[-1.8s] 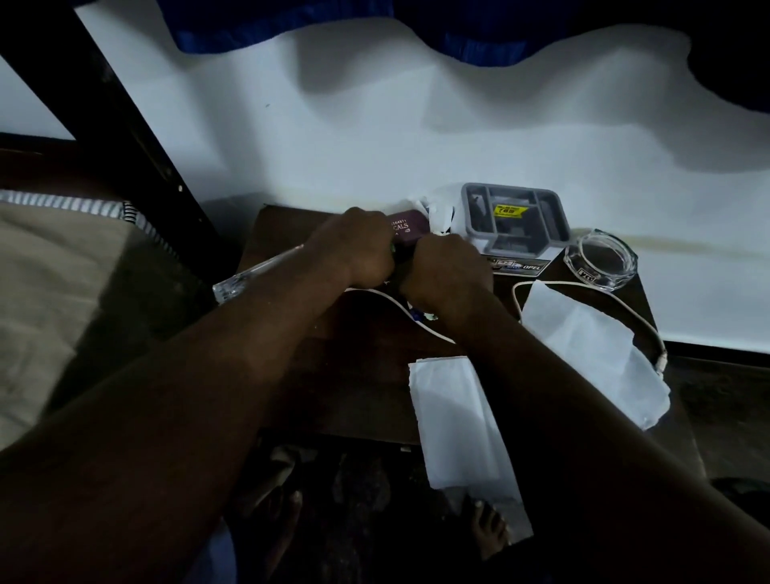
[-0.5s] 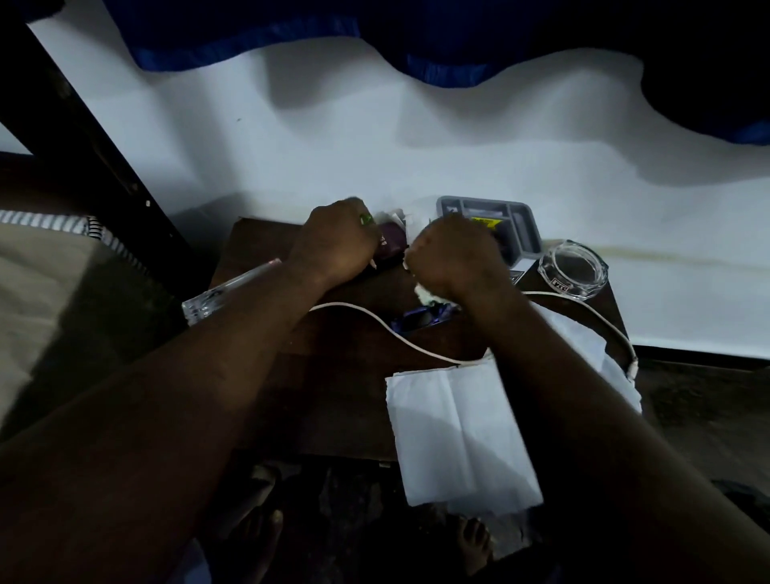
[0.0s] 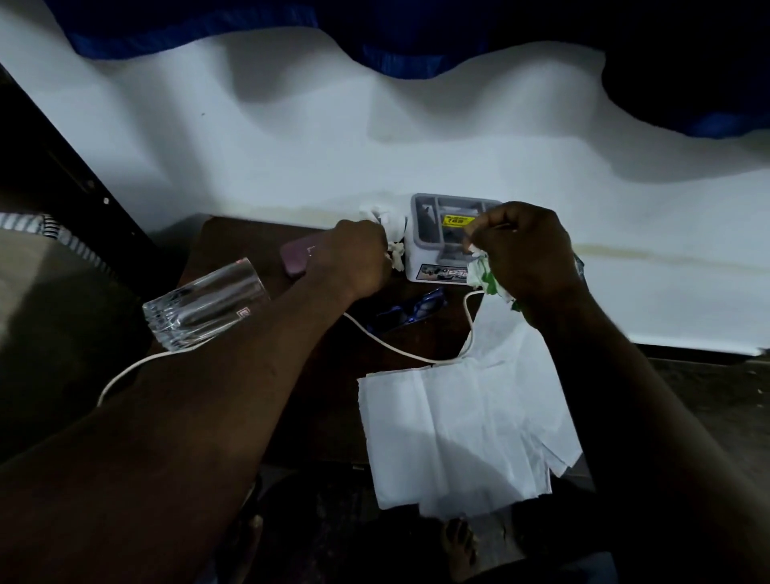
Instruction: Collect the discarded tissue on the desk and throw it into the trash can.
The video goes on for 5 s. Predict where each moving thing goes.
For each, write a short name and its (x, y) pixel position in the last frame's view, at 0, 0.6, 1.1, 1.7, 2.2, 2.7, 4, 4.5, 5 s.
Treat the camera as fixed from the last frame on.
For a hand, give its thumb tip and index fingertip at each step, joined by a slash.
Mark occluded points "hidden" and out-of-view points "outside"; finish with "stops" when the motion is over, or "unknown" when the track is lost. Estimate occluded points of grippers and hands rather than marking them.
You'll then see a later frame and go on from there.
crumpled green and white tissue wad: (486, 275) (479, 278) (412, 307) (350, 300) (437, 250) (464, 238) (471, 248) (490, 263) (453, 270)
crumpled tissue with green print: (358, 232) (384, 247) (325, 240) (318, 222) (342, 225) (365, 228) hidden hidden (319, 169)
crumpled white tissue: (385, 222) (385, 222) (385, 222) (385, 222) (385, 222) (385, 222) (390, 224) (397, 216) (345, 216)
small twisted tissue piece: (396, 254) (370, 293) (373, 286) (373, 286) (373, 286) (373, 286) hidden hidden hidden
left hand: (382, 258)/(381, 245) (401, 259)/(390, 254) (327, 222)/(329, 215) (341, 230)/(338, 237) (346, 259)/(363, 239) (387, 238)/(370, 245) (381, 232)/(373, 227) (387, 227)/(376, 227) (343, 189)/(335, 195)
right hand: (478, 230)/(467, 233) (458, 228)/(466, 241) (382, 263)/(393, 267) (363, 283)/(368, 271) (415, 227)/(417, 229) (459, 213)/(441, 210) (458, 182)/(451, 210) (477, 196)/(470, 223) (432, 212)/(437, 237)

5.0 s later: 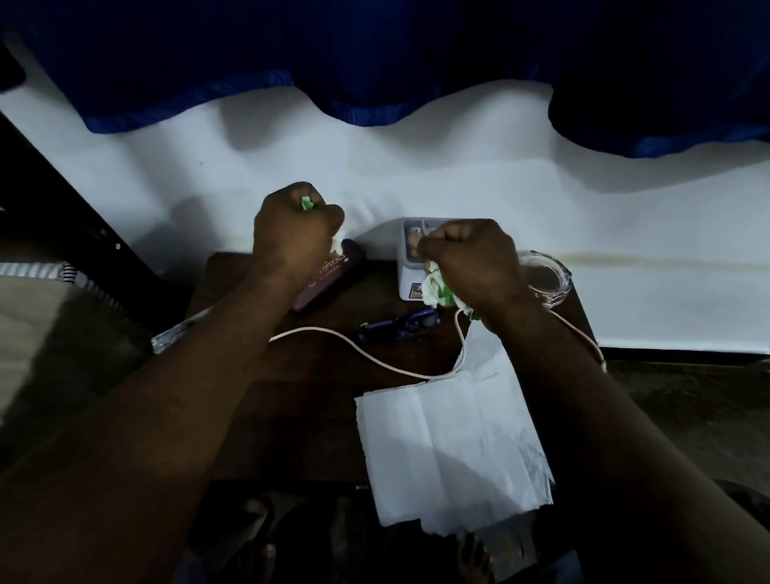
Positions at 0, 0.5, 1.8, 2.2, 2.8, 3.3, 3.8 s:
crumpled green and white tissue wad: (439, 288) (384, 339) (358, 271) (404, 269) (718, 432) outside outside
crumpled tissue with green print: (309, 205) (293, 252) (305, 253) (397, 268) hidden hidden outside
crumpled white tissue: (336, 244) (310, 294) (306, 266) (398, 275) hidden hidden outside
left hand: (332, 220)/(325, 226) (323, 265)/(315, 264) (309, 197)/(308, 223) (385, 220)/(392, 248) outside outside outside
right hand: (414, 235)/(422, 258) (358, 308)/(374, 296) (346, 265)/(333, 259) (415, 227)/(378, 250) outside outside outside

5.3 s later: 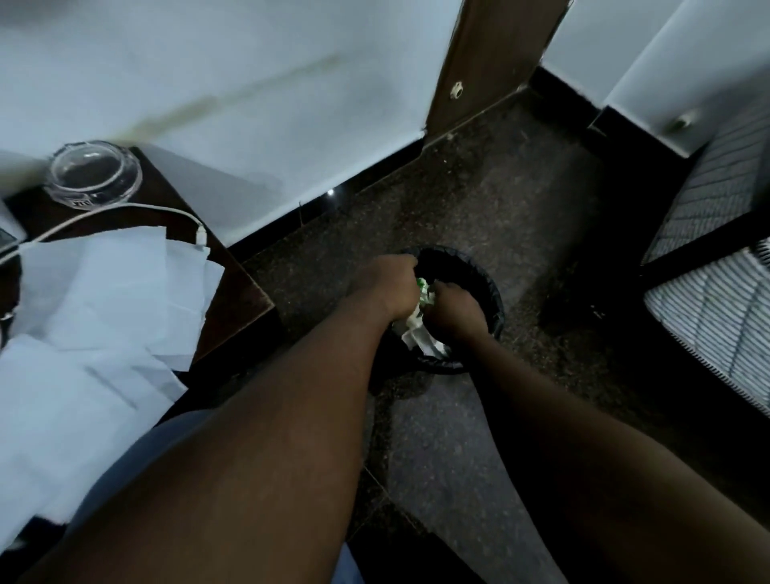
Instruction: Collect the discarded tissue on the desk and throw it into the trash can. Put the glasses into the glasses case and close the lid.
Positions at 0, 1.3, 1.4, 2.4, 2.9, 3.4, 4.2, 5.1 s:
crumpled green and white tissue wad: (423, 296) hidden hidden hidden (168, 367) hidden hidden hidden
left hand: (408, 283)/(414, 254) outside outside outside outside outside outside outside
right hand: (428, 306)/(433, 294) outside outside outside outside outside outside outside

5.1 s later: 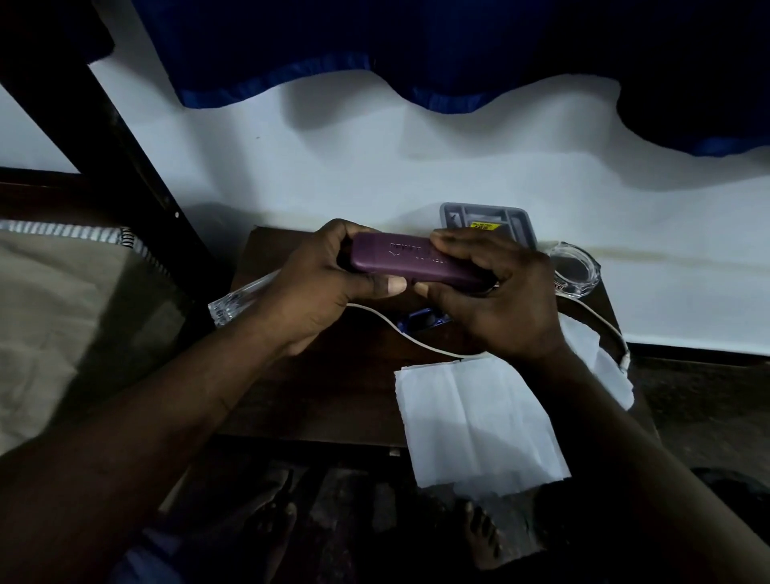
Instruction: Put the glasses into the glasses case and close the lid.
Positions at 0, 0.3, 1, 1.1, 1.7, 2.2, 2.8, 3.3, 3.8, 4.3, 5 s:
maroon glasses case: (417, 260) (418, 264) (414, 272) (421, 262) (408, 260) (400, 253) (393, 248) (365, 239) (367, 246) (357, 234) (391, 250)
blue-framed glasses: (425, 320) (425, 320) (425, 320) (425, 320) (425, 320) (425, 320) (425, 320) (436, 315) (429, 322) (459, 271) (399, 267)
left hand: (400, 291)/(379, 248) (394, 292)/(379, 253) (387, 301)/(386, 258) (385, 303)/(385, 254) (369, 253)/(383, 249) (360, 279)/(375, 248) (354, 223)/(364, 227) (325, 214)/(338, 225) (331, 221)/(341, 233) (318, 204)/(333, 221) (350, 223)/(364, 242)
right hand: (428, 284)/(443, 235) (425, 285)/(442, 239) (443, 247)/(445, 228) (462, 223)/(461, 230) (460, 226)/(450, 256) (448, 274)/(444, 248) (457, 248)/(455, 234) (452, 324)/(446, 294) (459, 321)/(451, 312) (455, 283)/(459, 273) (434, 266)/(423, 253)

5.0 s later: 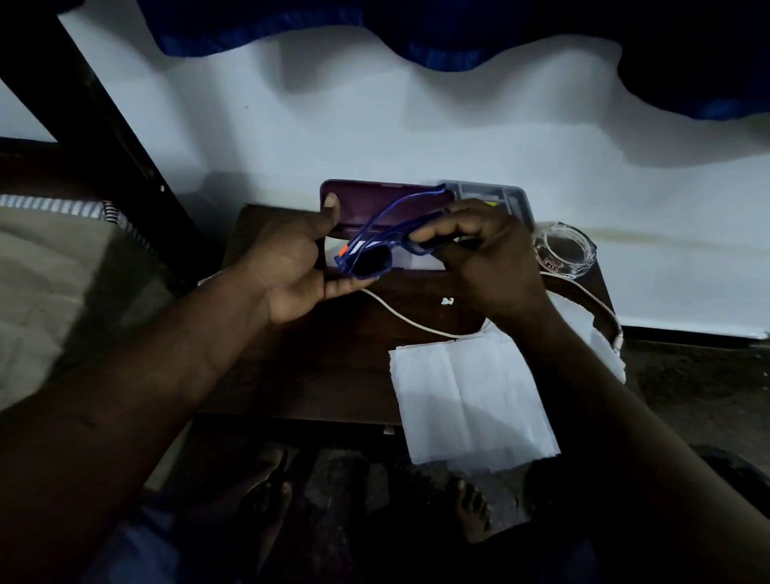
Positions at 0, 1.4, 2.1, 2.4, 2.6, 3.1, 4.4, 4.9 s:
maroon glasses case: (386, 225) (383, 225) (389, 235) (390, 238) (391, 238) (389, 236) (377, 231) (363, 233)
blue-framed glasses: (395, 242) (377, 248) (384, 240) hidden hidden hidden hidden hidden
left hand: (343, 198)/(358, 218) (340, 200)/(354, 218) (315, 164)/(365, 205) (367, 236)/(367, 212) (371, 233)/(368, 217) (368, 224)/(364, 229) (328, 247)/(325, 226) (336, 236)/(333, 218)
right hand: (430, 243)/(419, 229) (415, 241)/(423, 253) (463, 222)/(449, 208) (435, 224)/(442, 215) (426, 226)/(427, 221) (423, 226)/(428, 218) (399, 255)/(402, 214) (395, 254)/(402, 229)

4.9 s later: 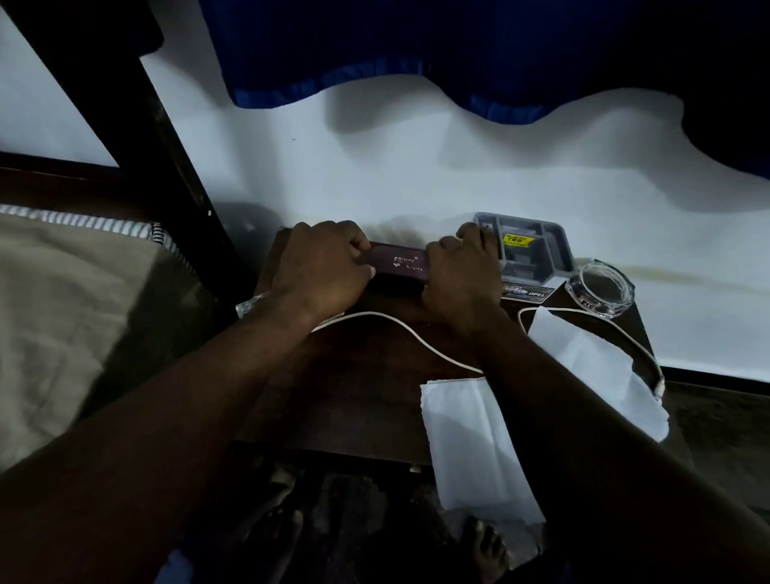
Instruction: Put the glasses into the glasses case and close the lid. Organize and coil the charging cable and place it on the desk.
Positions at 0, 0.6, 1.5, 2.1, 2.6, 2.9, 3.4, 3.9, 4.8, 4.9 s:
maroon glasses case: (396, 263) (401, 254) (421, 258) stops
white charging cable: (430, 348) (430, 348) (430, 348) (430, 348) (483, 360) (476, 348) (482, 275) (492, 280) (484, 302) (482, 300)
left hand: (374, 268)/(372, 250) (383, 263)/(378, 252) (417, 286)/(409, 276) (496, 356)/(490, 342) (505, 312)/(496, 319) (500, 310)/(500, 314) (482, 311)/(476, 300) (483, 324)/(478, 315) (480, 329)/(487, 317) (489, 323)/(499, 309)
right hand: (428, 286)/(435, 261) (434, 275)/(435, 254) (445, 271)/(454, 255) (523, 391)/(531, 370) (537, 331)/(543, 342) (546, 326)/(528, 324) (550, 333)/(537, 332) (515, 350)/(517, 342) (486, 332)/(496, 326) (496, 325)/(500, 321)

